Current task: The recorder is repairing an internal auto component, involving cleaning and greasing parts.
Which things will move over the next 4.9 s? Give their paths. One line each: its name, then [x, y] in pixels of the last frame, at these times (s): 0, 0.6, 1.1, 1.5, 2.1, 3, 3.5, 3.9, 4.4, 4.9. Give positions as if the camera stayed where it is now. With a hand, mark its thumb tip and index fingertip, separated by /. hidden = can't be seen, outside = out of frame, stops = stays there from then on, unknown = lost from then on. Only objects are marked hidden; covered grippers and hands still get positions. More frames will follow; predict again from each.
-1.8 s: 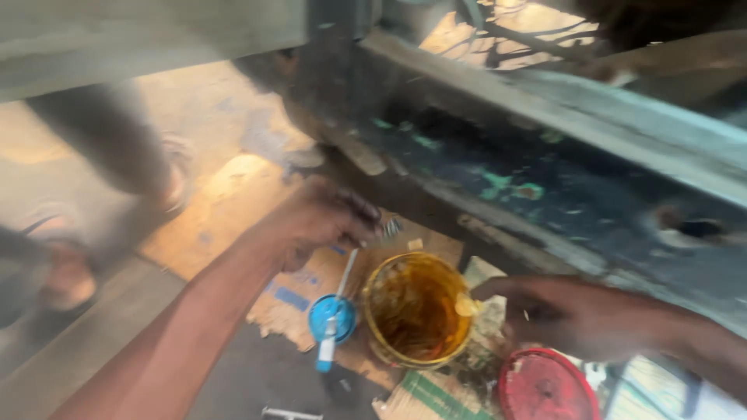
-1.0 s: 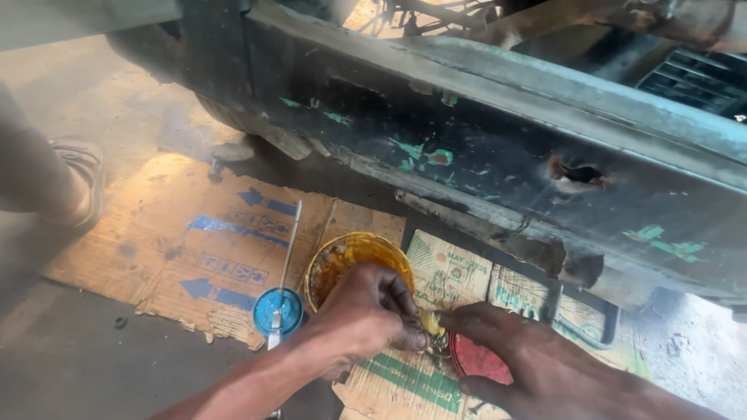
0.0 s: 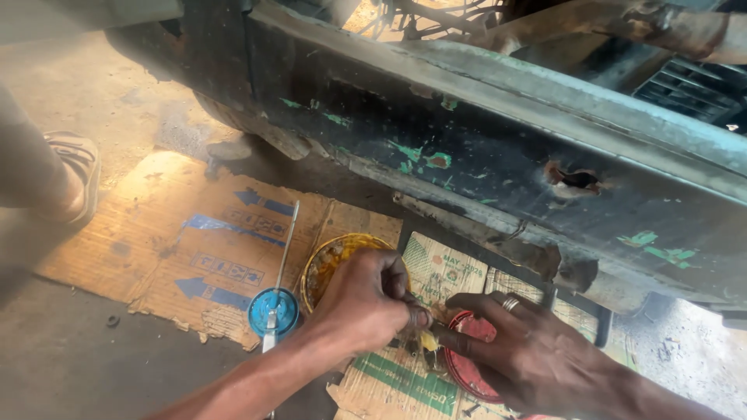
metal spring latch with hook: [423, 324] [426, 334] [427, 324] [437, 352] [412, 328] [431, 344] [427, 342] stops
left hand: [412, 315]/[397, 304] [413, 305]/[401, 289] [431, 310]/[409, 295] [434, 323]/[422, 304] [406, 293]/[405, 264] [414, 310]/[411, 296] [419, 321]/[415, 311] [416, 319]/[417, 325] [406, 316]/[412, 318] [405, 316]/[397, 288]
right hand: [495, 375]/[440, 354] [501, 353]/[464, 318] [472, 382]/[444, 345] [507, 364]/[450, 353] [514, 359]/[490, 329] [500, 393]/[471, 342] [480, 389]/[444, 350] [487, 403]/[461, 351] [471, 384]/[449, 343] [473, 366]/[452, 312]

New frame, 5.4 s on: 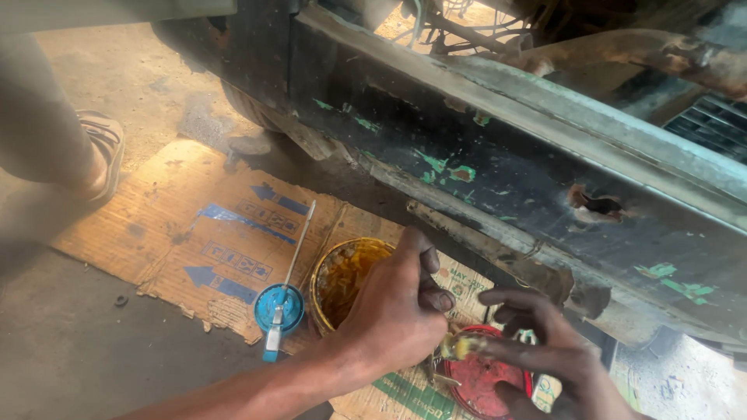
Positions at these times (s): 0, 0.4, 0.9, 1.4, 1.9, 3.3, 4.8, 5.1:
metal spring latch with hook: [447, 350] [439, 356] [437, 342] [432, 333] [429, 327] [455, 341] [450, 341] [440, 347]
left hand: [429, 311]/[432, 273] [421, 321]/[417, 289] [424, 322]/[436, 335] [436, 314]/[446, 330] [424, 306]/[433, 322] [436, 297]/[436, 258] [436, 295]/[432, 253] [428, 312]/[425, 270]
right hand: [504, 386]/[475, 354] [496, 404]/[471, 358] [494, 399]/[485, 351] [473, 414]/[473, 317] [505, 387]/[480, 334] [477, 381]/[451, 321] [487, 378]/[463, 342] [500, 358]/[465, 348]

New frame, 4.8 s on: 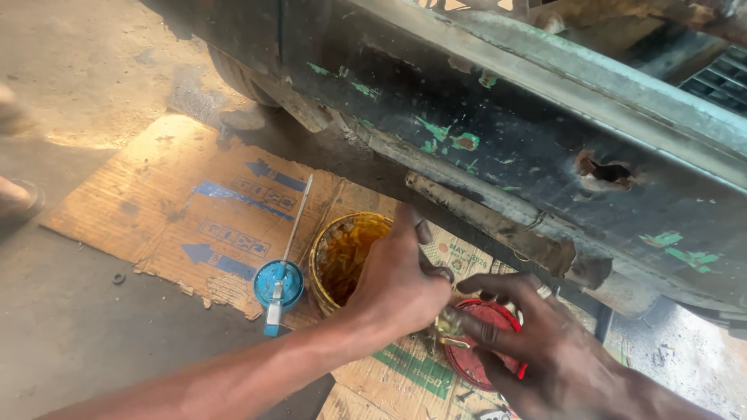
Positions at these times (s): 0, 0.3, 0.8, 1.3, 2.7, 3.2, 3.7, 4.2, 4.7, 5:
metal spring latch with hook: [447, 328] [436, 334] [435, 333] [424, 306] [452, 319] [427, 287] [430, 289] [429, 296] [435, 309] [436, 315]
left hand: [433, 281]/[429, 237] [425, 298]/[422, 255] [424, 310]/[429, 312] [417, 280]/[421, 270] [461, 274]/[449, 240] [431, 252]/[422, 231] [431, 271]/[434, 244] [430, 265]/[442, 260] [450, 293]/[454, 277] [471, 282]/[466, 267]
right hand: [485, 365]/[460, 329] [499, 345]/[462, 335] [507, 333]/[454, 342] [500, 350]/[480, 296] [492, 376]/[472, 317] [496, 373]/[470, 309] [483, 374]/[458, 314] [490, 359]/[465, 304] [484, 367]/[453, 329] [487, 392]/[455, 357]

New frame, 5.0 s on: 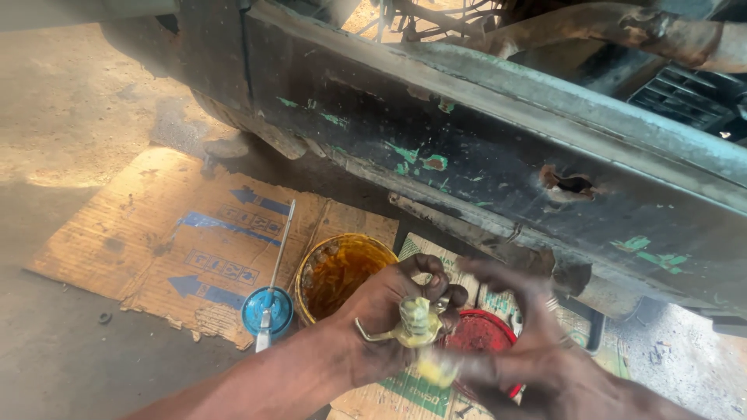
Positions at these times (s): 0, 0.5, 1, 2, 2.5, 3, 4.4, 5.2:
metal spring latch with hook: [414, 322] [406, 322] [417, 319] [331, 248] [327, 224] [327, 224] [330, 197] [337, 213]
left hand: [445, 288]/[441, 273] [438, 298]/[443, 272] [418, 288]/[413, 260] [314, 215]/[312, 211] [313, 189]/[303, 185] [313, 194]/[307, 185] [310, 163]/[315, 159] [330, 183]/[327, 173]
right hand: [467, 394]/[432, 362] [473, 383]/[446, 348] [475, 386]/[436, 355] [411, 372]/[389, 345] [423, 376]/[393, 340] [413, 379]/[385, 337] [455, 405]/[459, 370] outside

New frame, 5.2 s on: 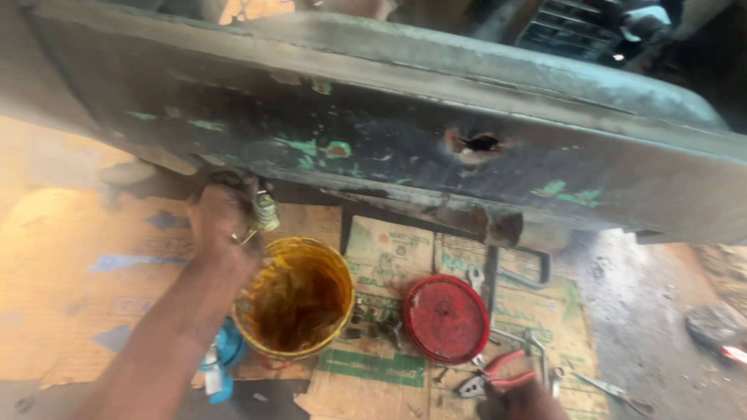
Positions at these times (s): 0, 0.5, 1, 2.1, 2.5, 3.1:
metal spring latch with hook: [263, 213] [183, 230] [179, 225] [158, 190] [146, 190] [148, 187]
red round plastic lid: [447, 320] [447, 320] [447, 320] [324, 261] [273, 300] [230, 299]
dark greasy rag: [502, 402] [384, 334] hidden hidden hidden hidden
left hand: [245, 183]/[238, 172] [167, 182]/[163, 178] [159, 178]/[151, 172] [127, 143]/[113, 144] [115, 146]/[90, 145] [96, 136]/[87, 142]
right hand: [477, 375]/[485, 376] [391, 323]/[383, 319] unknown

